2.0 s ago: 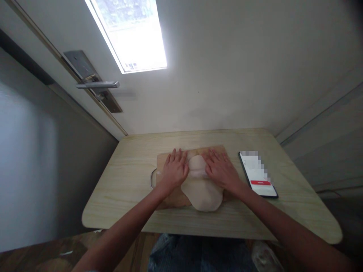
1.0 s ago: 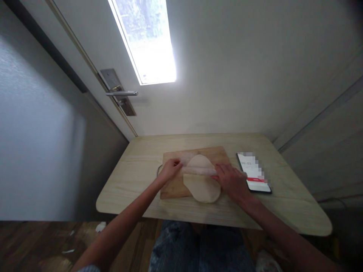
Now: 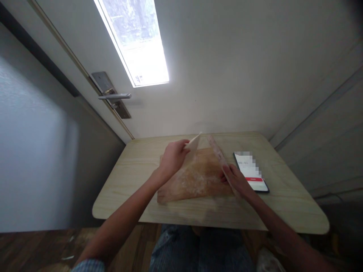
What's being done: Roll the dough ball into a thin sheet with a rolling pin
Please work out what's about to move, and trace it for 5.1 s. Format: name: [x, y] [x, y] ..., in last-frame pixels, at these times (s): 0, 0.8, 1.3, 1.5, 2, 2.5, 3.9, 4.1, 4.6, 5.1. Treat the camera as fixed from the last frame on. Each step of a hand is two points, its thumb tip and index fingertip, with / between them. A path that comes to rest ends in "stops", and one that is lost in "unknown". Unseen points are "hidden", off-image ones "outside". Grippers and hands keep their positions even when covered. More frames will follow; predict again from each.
wooden rolling pin: [225, 165] [227, 167] [211, 159] [204, 157] [202, 164] [203, 169] [207, 187] [206, 190] [205, 169] [204, 170]
flattened dough sheet: [191, 144] [198, 166] stops
left hand: [189, 152]/[192, 148] [209, 181]/[207, 165] [189, 161]/[190, 157] [188, 154]/[187, 149] [190, 157]/[192, 147] [191, 167]/[190, 155] [200, 206]/[194, 186] [191, 202]/[194, 190] [194, 178]/[192, 177] [199, 178]/[199, 163]
right hand: [223, 165]/[223, 172] [225, 165]/[226, 171] [210, 165]/[213, 162] [201, 161]/[201, 155] [202, 153]/[204, 147] [208, 162]/[207, 153] [217, 197]/[213, 182] [223, 195]/[214, 186] [214, 166]/[208, 159] [202, 151]/[202, 146]

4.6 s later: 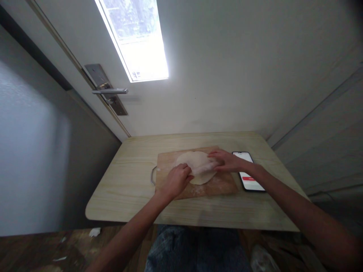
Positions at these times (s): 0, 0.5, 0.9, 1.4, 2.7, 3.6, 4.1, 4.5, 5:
wooden rolling pin: [204, 168] [203, 169] [203, 171] [205, 175] [210, 189] [203, 169] [204, 171] [209, 172] [213, 172]
left hand: [192, 177]/[190, 177] [198, 177]/[198, 163] [202, 179]/[198, 159] [205, 187]/[198, 163] [196, 204]/[204, 193] [201, 181]/[200, 169] [208, 184]/[203, 165] [217, 192]/[208, 168] [221, 195]/[212, 170]
right hand: [213, 166]/[207, 158] [201, 150]/[201, 145] [202, 153]/[202, 147] [203, 158]/[202, 151] [223, 179]/[222, 175] [201, 147]/[205, 143] [201, 149]/[200, 145] [206, 150]/[202, 146] [208, 151]/[205, 146]

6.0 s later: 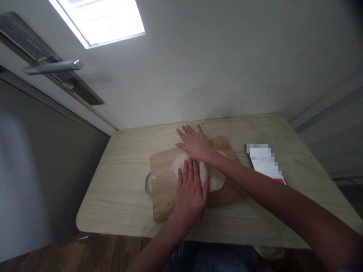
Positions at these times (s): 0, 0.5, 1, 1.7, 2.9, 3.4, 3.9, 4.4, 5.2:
wooden rolling pin: [203, 174] [209, 174] [215, 172] [222, 174] [228, 173] [216, 171] [207, 172] [217, 174] [228, 172]
left hand: [207, 182]/[197, 163] [217, 189]/[204, 163] [224, 192]/[212, 164] [235, 193]/[221, 165] [246, 189]/[230, 168] [227, 184]/[217, 165] [218, 186]/[208, 165] [230, 189]/[218, 167] [249, 187]/[228, 165]
right hand: [176, 145]/[178, 130] [183, 146]/[183, 132] [192, 142]/[188, 133] [206, 142]/[195, 134] [210, 141]/[201, 138] [198, 143]/[192, 140] [189, 144]/[187, 142] [196, 143]/[191, 142] [204, 142]/[195, 143]

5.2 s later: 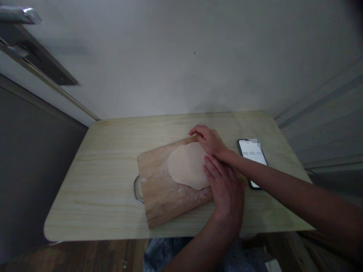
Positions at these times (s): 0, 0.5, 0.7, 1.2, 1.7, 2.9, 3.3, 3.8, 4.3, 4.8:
wooden rolling pin: [223, 167] [221, 165] [216, 167] [197, 163] [194, 158] [197, 177] [198, 184] [198, 188] [195, 162] [192, 163]
wooden cutting board with metal handle: [187, 174] [188, 168] [188, 163] [191, 157] stops
left hand: [241, 180]/[222, 160] [226, 179]/[226, 166] [217, 186]/[225, 172] [186, 172]/[187, 151] [183, 142]/[172, 131] [184, 177]/[176, 159] [186, 187]/[180, 169] [188, 195]/[181, 174] [183, 146]/[174, 135] [181, 139]/[172, 128]
right hand: [199, 136]/[190, 137] [207, 133]/[199, 133] [216, 138]/[206, 136] [208, 149]/[200, 137] [201, 139]/[203, 129] [210, 169]/[208, 155] [211, 179]/[207, 163] [211, 186]/[206, 169] [198, 145]/[201, 133] [197, 148]/[200, 136]

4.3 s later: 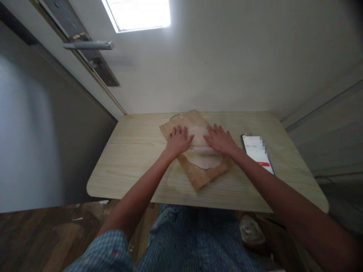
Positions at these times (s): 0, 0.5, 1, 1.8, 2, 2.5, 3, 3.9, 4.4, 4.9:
wooden rolling pin: [201, 150] [199, 151] [197, 155] [195, 162] [196, 164] [195, 173] [198, 154] [197, 159] [196, 169] [198, 164]
left hand: [192, 135]/[185, 127] [190, 130]/[183, 121] [192, 140]/[185, 129] [184, 153]/[185, 139] [183, 156]/[184, 142] [180, 168]/[180, 151] [189, 138]/[185, 128] [192, 147]/[187, 134] [188, 166]/[186, 150] [175, 165]/[179, 159]
right hand: [205, 136]/[208, 127] [203, 138]/[207, 129] [201, 148]/[202, 137] [200, 160]/[198, 149] [199, 163]/[198, 151] [196, 180]/[195, 163] [200, 144]/[203, 133] [197, 154]/[198, 142] [195, 173]/[194, 158] [216, 165]/[214, 159]

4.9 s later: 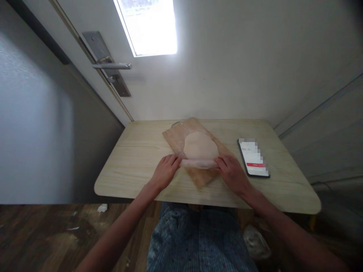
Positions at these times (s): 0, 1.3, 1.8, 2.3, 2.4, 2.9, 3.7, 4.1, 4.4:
wooden rolling pin: [199, 163] [199, 140] [198, 135] [198, 138] [198, 140] [199, 147] [198, 135] [200, 142] [199, 135]
left hand: [179, 164]/[182, 159] [191, 130]/[186, 124] [190, 117]/[187, 123] [191, 125]/[185, 123] [191, 131]/[186, 126] [192, 146]/[185, 136] [193, 121]/[187, 119] [195, 138]/[190, 130] [195, 123]/[189, 119]
right hand: [215, 164]/[214, 159] [204, 130]/[205, 124] [201, 120]/[204, 117] [202, 127]/[205, 124] [203, 131]/[205, 129] [206, 147]/[207, 138] [202, 125]/[203, 121] [204, 139]/[203, 132] [202, 125]/[201, 120]

